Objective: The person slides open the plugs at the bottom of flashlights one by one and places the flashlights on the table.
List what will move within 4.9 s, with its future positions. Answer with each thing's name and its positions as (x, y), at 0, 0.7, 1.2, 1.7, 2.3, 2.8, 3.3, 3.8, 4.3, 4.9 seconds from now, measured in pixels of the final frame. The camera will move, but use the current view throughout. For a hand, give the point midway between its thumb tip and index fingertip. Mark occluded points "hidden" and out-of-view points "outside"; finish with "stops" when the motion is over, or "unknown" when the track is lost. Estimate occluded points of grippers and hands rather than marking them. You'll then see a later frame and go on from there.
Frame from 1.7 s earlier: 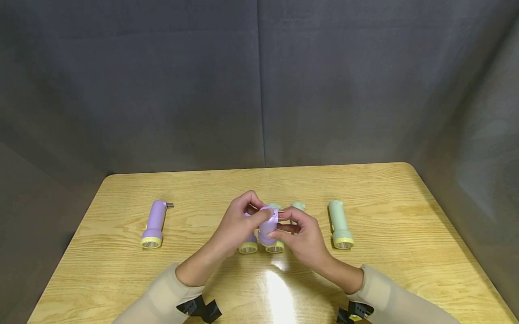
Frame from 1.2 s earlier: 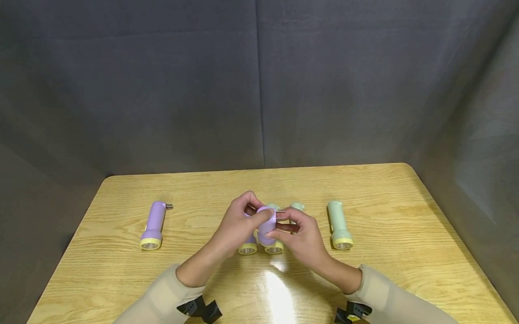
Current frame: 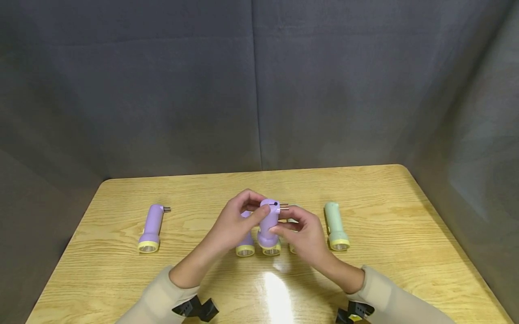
purple flashlight with yellow rim: (268, 224) (270, 223) (270, 223) (265, 220) (261, 216) (256, 214) (240, 215) (223, 216) (204, 218) (192, 219)
left hand: (270, 204) (269, 203) (269, 202) (261, 196) (256, 195) (251, 199) (237, 200) (221, 201) (205, 202) (192, 206)
right hand: (273, 220) (276, 213) (274, 211) (272, 216) (266, 225) (263, 221) (248, 222) (230, 223) (212, 225) (200, 223)

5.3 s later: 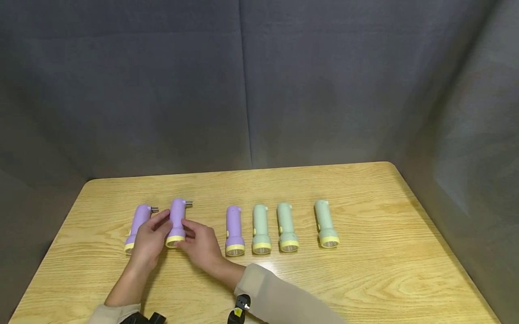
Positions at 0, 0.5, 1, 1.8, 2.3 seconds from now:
left hand: (176, 214) (175, 215) (174, 215) (174, 214) (167, 205)

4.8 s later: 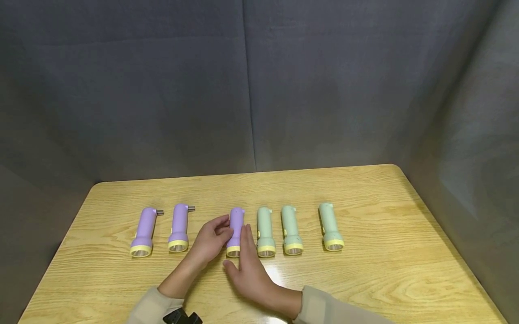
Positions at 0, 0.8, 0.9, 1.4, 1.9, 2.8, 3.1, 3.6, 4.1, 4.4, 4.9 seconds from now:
purple flashlight with yellow rim: (235, 232) (235, 230) (236, 230) (232, 233) (228, 230) (235, 223) (239, 223) (242, 223) (245, 223) stops
left hand: (233, 220) (234, 221) (234, 221) (232, 223) (227, 220) (237, 210) (240, 210) (243, 210) (247, 209) (250, 209) (252, 209)
right hand: (237, 238) (240, 233) (240, 233) (237, 235) (233, 234) (244, 230) (248, 229) (255, 216) (257, 212) stops

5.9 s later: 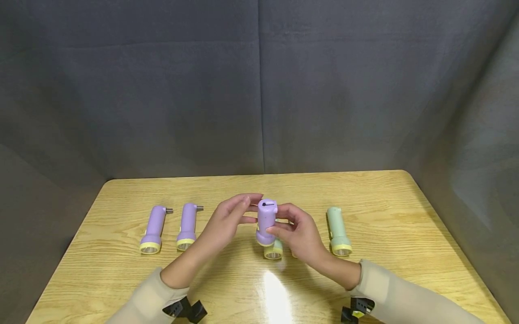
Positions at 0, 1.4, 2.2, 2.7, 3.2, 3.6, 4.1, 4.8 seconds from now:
left hand: (258, 195) (263, 203) (266, 204) (268, 206) (268, 204) (267, 200) (264, 196) (262, 206)

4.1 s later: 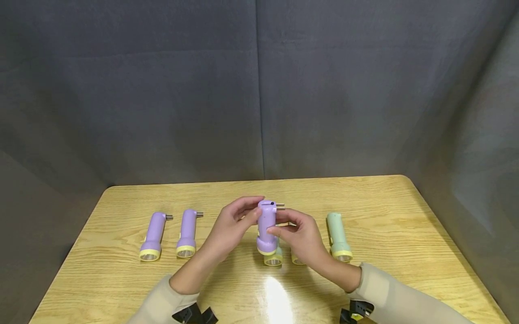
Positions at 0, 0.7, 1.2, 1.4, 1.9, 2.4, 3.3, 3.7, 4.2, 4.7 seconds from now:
purple flashlight with yellow rim: (267, 228) (267, 229) (266, 231) (265, 230) (261, 228) (256, 223) (236, 224) (228, 227) (224, 231) (224, 231)
left hand: (264, 202) (261, 213) (261, 217) (261, 217) (258, 214) (253, 211) (234, 213) (227, 216) (223, 220) (220, 222)
right hand: (269, 219) (270, 215) (269, 216) (269, 216) (270, 216) (262, 229) (241, 229) (235, 230) (230, 234) (228, 234)

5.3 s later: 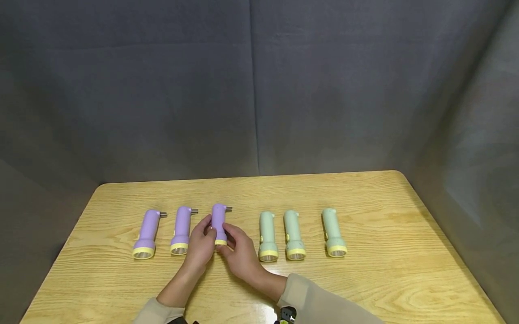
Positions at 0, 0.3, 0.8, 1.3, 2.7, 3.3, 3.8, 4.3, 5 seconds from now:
left hand: (215, 218) (216, 218) (217, 217) (216, 208) (252, 214) (257, 220) (258, 224) (263, 226) (264, 226)
right hand: (223, 229) (223, 229) (225, 229) (232, 228) (268, 235) stops

